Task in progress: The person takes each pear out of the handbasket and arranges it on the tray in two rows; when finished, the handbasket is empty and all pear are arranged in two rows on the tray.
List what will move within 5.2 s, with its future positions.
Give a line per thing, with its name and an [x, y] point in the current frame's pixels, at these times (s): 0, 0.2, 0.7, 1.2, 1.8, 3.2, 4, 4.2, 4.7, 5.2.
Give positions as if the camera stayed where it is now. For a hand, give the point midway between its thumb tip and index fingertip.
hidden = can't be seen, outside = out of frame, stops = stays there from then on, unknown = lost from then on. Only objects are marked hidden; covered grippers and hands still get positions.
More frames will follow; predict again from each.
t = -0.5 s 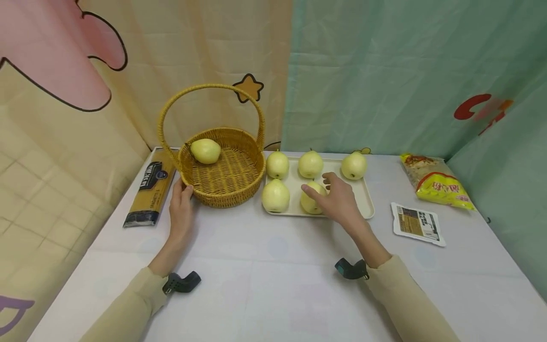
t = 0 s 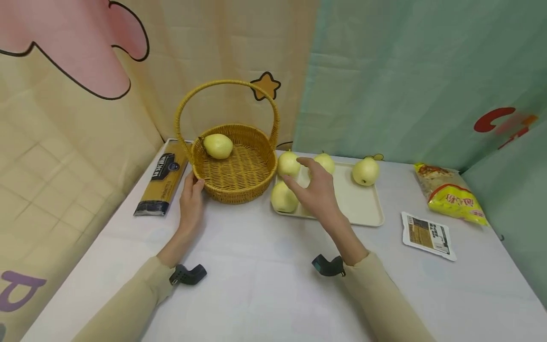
pale yellow pear: [218, 146] [218, 146] [218, 146] [218, 146] [216, 145] [213, 158] [248, 153] [281, 154] [347, 173] [369, 198]
right hand: [290, 169] [271, 164] [230, 151] [220, 144] [210, 145] [210, 158] [243, 153] [272, 154] [341, 172] [367, 195]

